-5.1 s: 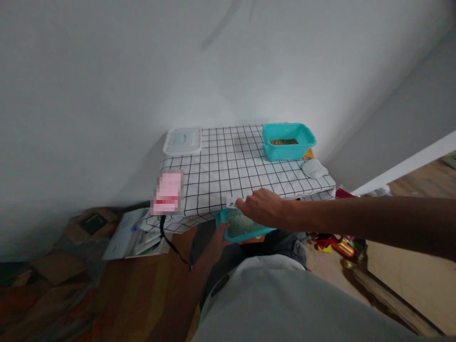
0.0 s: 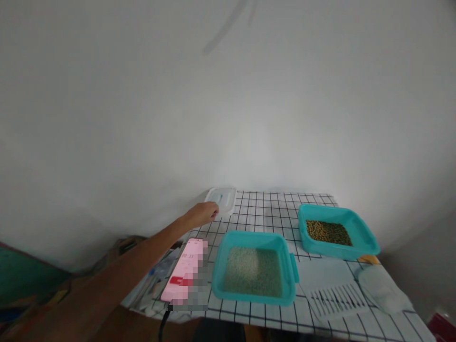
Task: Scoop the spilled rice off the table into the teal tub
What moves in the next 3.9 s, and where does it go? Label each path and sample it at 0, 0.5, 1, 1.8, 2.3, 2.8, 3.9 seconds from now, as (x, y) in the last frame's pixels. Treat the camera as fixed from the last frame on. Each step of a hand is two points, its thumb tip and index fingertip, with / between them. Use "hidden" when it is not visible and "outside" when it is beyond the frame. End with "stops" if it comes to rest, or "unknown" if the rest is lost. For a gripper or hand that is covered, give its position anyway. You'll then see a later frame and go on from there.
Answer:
teal tub of rice: (254, 267) (254, 267) (254, 267) (254, 267) (254, 267) (254, 267) (256, 293)
clear lid with teal handle: (221, 199) (218, 179) (305, 311) (256, 267) stops
left hand: (214, 216)/(216, 217) (206, 201)/(210, 201) (218, 324)/outside (229, 252)/(229, 237) (218, 259)/(227, 245) (219, 258)/(223, 247) (225, 259)/(225, 260)

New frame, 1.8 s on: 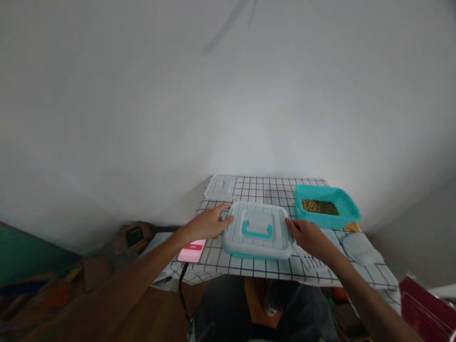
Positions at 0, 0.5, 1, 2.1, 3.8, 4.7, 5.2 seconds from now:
teal tub of rice: (257, 254) (257, 254) (257, 254) (256, 253) (255, 248) (310, 178) (309, 183)
clear lid with teal handle: (258, 229) (257, 230) (257, 230) (256, 229) (257, 225) (313, 161) (313, 169)
left hand: (234, 218)/(234, 209) (225, 224)/(231, 216) (226, 224)/(228, 217) (231, 224)/(231, 227) (237, 224)/(235, 212) (299, 162)/(295, 159) unknown
right hand: (286, 220)/(293, 237) (286, 222)/(286, 228) (287, 224)/(287, 237) (282, 226)/(284, 225) (281, 229)/(280, 216) (327, 163)/(322, 163) (324, 169)/(320, 170)

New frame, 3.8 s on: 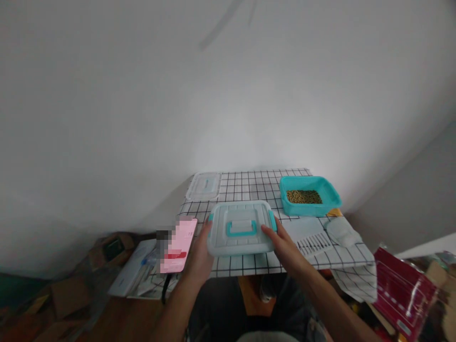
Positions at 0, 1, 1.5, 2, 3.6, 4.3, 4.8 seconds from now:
teal tub of rice: (242, 249) (293, 170) (293, 175) (297, 177) stops
clear lid with teal handle: (242, 226) (295, 153) (295, 160) stops
teal tub of soybeans: (308, 195) (308, 195) (308, 195) (308, 195) (245, 210) (254, 208) (251, 213)
left hand: (220, 227)/(218, 214) (282, 154)/(278, 151) unknown
right hand: (267, 226)/(266, 212) (308, 154)/(304, 154) (306, 160)/(303, 161) (320, 159)/(317, 167) (275, 198)/(273, 209) (283, 196)/(277, 203) unknown

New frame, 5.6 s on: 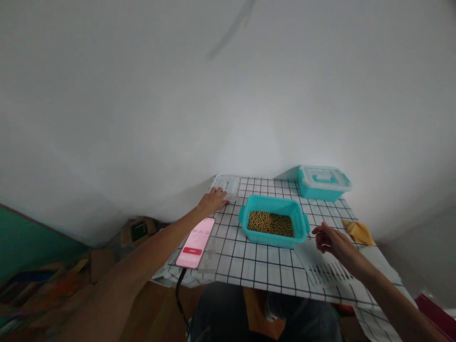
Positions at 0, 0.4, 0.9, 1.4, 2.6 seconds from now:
clear lid with teal handle: (226, 187) (224, 169) (276, 184) (274, 211) (274, 215)
left hand: (228, 201)/(228, 198) (214, 178)/(216, 176) (245, 181)/(248, 186) (252, 204)/(251, 206) (255, 213)/(251, 212)
right hand: (323, 224)/(315, 234) (328, 226)/(318, 237) (342, 195)/(329, 189) (303, 218)/(302, 209) (300, 218)/(304, 213)

